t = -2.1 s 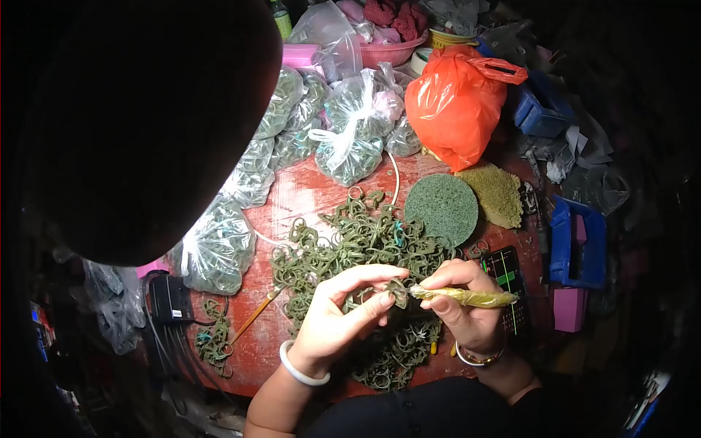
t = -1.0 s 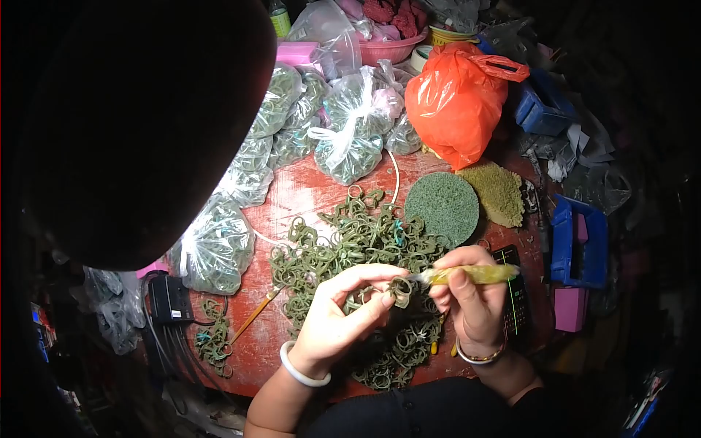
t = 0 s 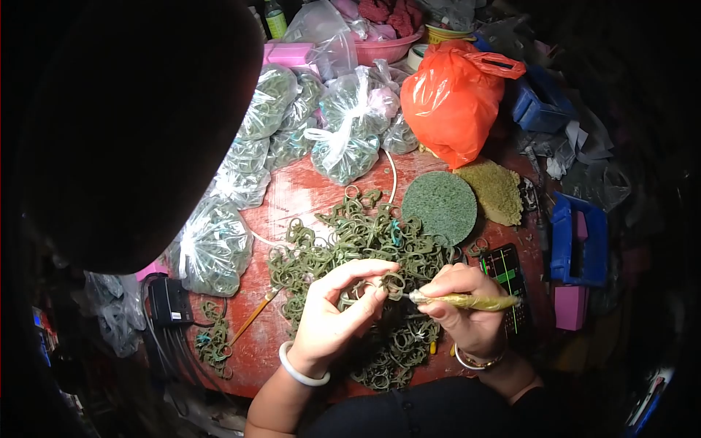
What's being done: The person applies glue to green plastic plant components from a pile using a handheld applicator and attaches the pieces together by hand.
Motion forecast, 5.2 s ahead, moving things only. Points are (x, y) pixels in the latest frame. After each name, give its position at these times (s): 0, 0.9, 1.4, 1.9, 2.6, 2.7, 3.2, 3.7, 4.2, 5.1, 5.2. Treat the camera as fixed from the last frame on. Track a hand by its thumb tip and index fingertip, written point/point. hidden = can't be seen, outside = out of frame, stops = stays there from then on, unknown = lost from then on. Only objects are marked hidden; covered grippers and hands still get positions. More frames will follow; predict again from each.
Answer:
yellow wrapped pen-like tool: (462, 300) (427, 304) (447, 302) (478, 304) (461, 322) (457, 326) (452, 322) (434, 287) (457, 283) (449, 315) (453, 315)
green plastic ring piece: hidden hidden (402, 302) (391, 289) (389, 288) (388, 288) (385, 285) hidden hidden hidden hidden
green plastic ring piece: hidden hidden hidden hidden hidden hidden hidden hidden (403, 286) (381, 277) (381, 276)
left hand: (383, 293)/(390, 268) (356, 277)/(356, 281) (390, 311)/(397, 287) (387, 312)/(393, 272) (387, 309)/(388, 272) (386, 308)/(387, 271) (378, 306)/(378, 271) (363, 290)/(363, 279) (397, 306)/(393, 268) (376, 291)/(380, 273) (376, 292)/(380, 274)
right hand: (425, 310)/(428, 287) (402, 295)/(407, 284) (414, 291)/(418, 291) (447, 308)/(439, 276) (411, 307)/(421, 289) (407, 311)/(417, 292) (406, 312)/(414, 294) (423, 270)/(420, 257) (415, 285)/(422, 273) (408, 307)/(421, 284) (411, 299)/(421, 283)

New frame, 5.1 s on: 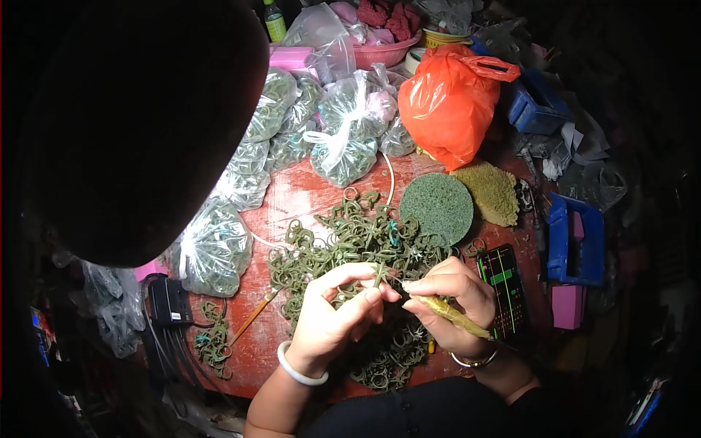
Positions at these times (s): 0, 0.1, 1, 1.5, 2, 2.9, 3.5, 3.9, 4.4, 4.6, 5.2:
yellow wrapped pen-like tool: (447, 312) (451, 312) (453, 307) (429, 284) (452, 295) (458, 306) (438, 287) (437, 305) (435, 298) (455, 298) (448, 309)
green plastic ring piece: hidden hidden hidden hidden (408, 298) (384, 279) hidden hidden hidden hidden hidden
green plastic ring piece: hidden hidden hidden hidden hidden hidden hidden (396, 285) (392, 283) (389, 284) (378, 277)
left hand: (375, 289)/(378, 272) (375, 290)/(378, 273) (378, 294)/(377, 277) (364, 287)/(360, 277) (403, 316)/(395, 301) (376, 297)/(375, 269) (381, 294)/(379, 282) (391, 298)/(391, 281) (388, 298)/(380, 284) (388, 299)/(379, 282) (379, 294)/(374, 263)
right hand: (406, 305)/(418, 282) (409, 297)/(419, 281) (408, 300)/(417, 287) (421, 268)/(412, 251) (414, 289)/(419, 284) (409, 305)/(417, 287) (418, 278)/(421, 262) (397, 307)/(417, 287) (406, 294)/(411, 279) (425, 312)/(426, 260) (411, 313)/(420, 288)

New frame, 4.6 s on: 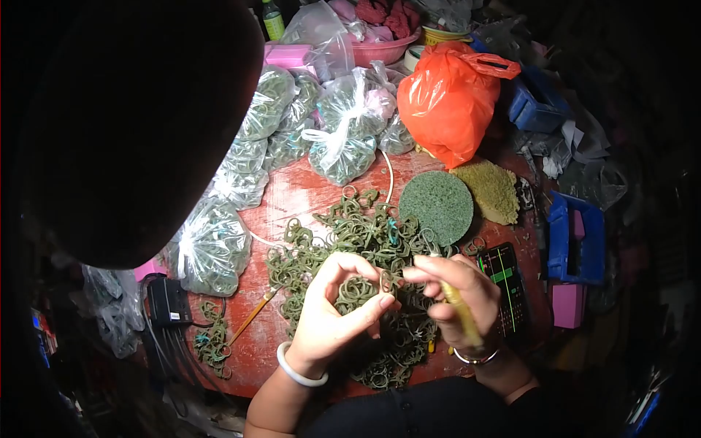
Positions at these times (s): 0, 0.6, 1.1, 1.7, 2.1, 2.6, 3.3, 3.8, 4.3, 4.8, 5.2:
yellow wrapped pen-like tool: (455, 298) (447, 309) (419, 284) (407, 294) (432, 301) (463, 296) (440, 308) (469, 275) (455, 287) (433, 263) (443, 305)
large pile of green plastic rings: (364, 274) (364, 274) (364, 274) (364, 274) (364, 274) (364, 274) (364, 274) (364, 274) (348, 293) (386, 277) (371, 275)
green plastic ring piece: hidden hidden hidden hidden (398, 294) (388, 281) (369, 277) hidden hidden hidden hidden
left hand: (387, 299)/(378, 281) (377, 293)/(372, 262) (363, 280)/(367, 274) (369, 281)/(373, 273) (399, 308)/(390, 285) (388, 302)/(381, 271) (362, 289)/(379, 259) (218, 305)/(217, 286) (279, 292)/(260, 264) (376, 273)/(368, 239) (382, 311)/(379, 263)
right hand: (424, 312)/(425, 260) (410, 312)/(419, 288) (407, 278)/(404, 260) (407, 284)/(399, 276) (400, 310)/(403, 295) (453, 323)/(429, 263) (411, 314)/(411, 284) (444, 260)/(431, 240) (428, 274)/(417, 257) (419, 257)/(414, 238) (409, 308)/(409, 303)

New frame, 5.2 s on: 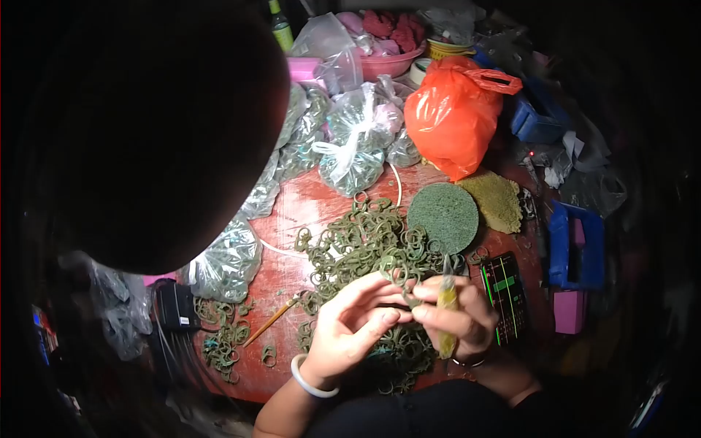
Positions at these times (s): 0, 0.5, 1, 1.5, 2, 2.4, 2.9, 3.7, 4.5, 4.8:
yellow wrapped pen-like tool: (448, 311) (433, 314) (450, 313) (436, 289) (439, 295) (442, 299) (450, 302) (451, 321) (423, 300) (451, 296)
green plastic ring piece: (409, 291) (389, 292) (383, 298) (363, 297) (344, 295) hidden hidden hidden hidden hidden
green plastic ring piece: hidden hidden hidden hidden hidden (394, 305) (388, 291) (383, 293) (344, 293) hidden
left hand: (390, 317)/(388, 271) (385, 311)/(386, 266) (379, 309)/(382, 267) (342, 298)/(347, 282) (369, 293)/(363, 280) (397, 321)/(404, 282) (392, 315)/(388, 277) (389, 312)/(387, 280) (364, 301)/(362, 283) (396, 309)/(390, 280)
right hand: (416, 314)/(416, 308) (408, 321)/(404, 311) (415, 319)/(419, 297) (411, 284)/(416, 263) (413, 284)/(419, 271) (407, 303)/(407, 292) (422, 295)/(410, 281) (409, 321)/(410, 301) (410, 294)/(410, 287) (418, 292)/(428, 288)

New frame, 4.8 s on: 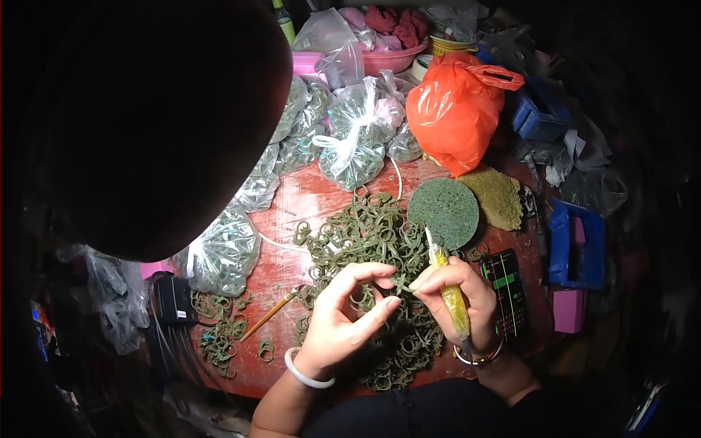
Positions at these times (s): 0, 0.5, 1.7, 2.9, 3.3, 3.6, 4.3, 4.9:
yellow wrapped pen-like tool: (451, 291) (448, 286) (446, 297) (450, 327) (455, 310) (450, 312) (449, 310) (462, 301)
green plastic ring piece: (401, 286) (398, 290) (397, 294) (392, 295) (389, 299) (387, 298) (385, 298) (371, 288)
left hand: (396, 304)/(390, 274) (387, 301)/(384, 286) (400, 304)/(403, 271) (396, 312)/(398, 277) (395, 310)/(398, 283) (394, 307)/(397, 284) (393, 309)/(397, 285) (382, 298)/(384, 275)
right hand: (418, 287)/(428, 283) (415, 289)/(421, 277) (410, 301)/(422, 290) (406, 330)/(409, 308) (420, 324)/(419, 302) (414, 318)/(412, 299) (414, 315)/(413, 294) (450, 309)/(426, 302)

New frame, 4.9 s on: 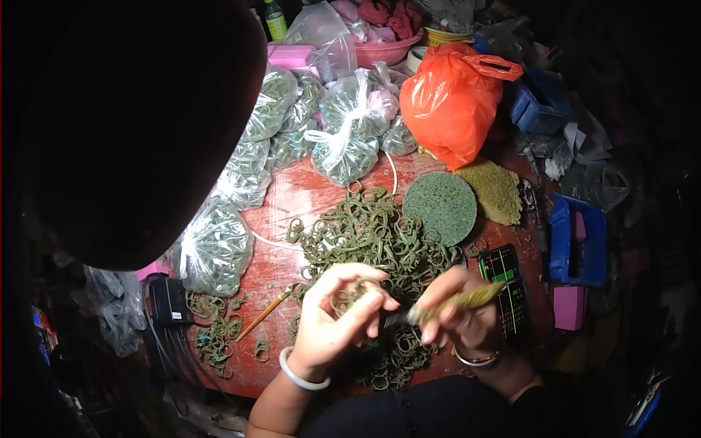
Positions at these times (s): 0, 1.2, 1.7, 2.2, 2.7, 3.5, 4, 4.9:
yellow wrapped pen-like tool: (459, 302) (448, 289) (427, 315) (437, 314) (441, 309) (437, 314) (442, 311) (449, 283)
green plastic ring piece: hidden (390, 300) (360, 279) (366, 286) (372, 290) (366, 284) (365, 283) hidden
left hand: (376, 298)/(378, 275) (381, 314)/(381, 290) (342, 291)/(370, 258) (358, 296)/(375, 266) (364, 296)/(379, 272) (354, 285)/(379, 269) (349, 282)/(374, 266) (386, 301)/(380, 278)
right hand: (446, 311)/(422, 303) (424, 296)/(412, 268) (393, 318)/(394, 289) (400, 317)/(404, 298) (409, 310)/(406, 296) (403, 315)/(402, 292) (404, 312)/(406, 286) (413, 287)/(419, 272)

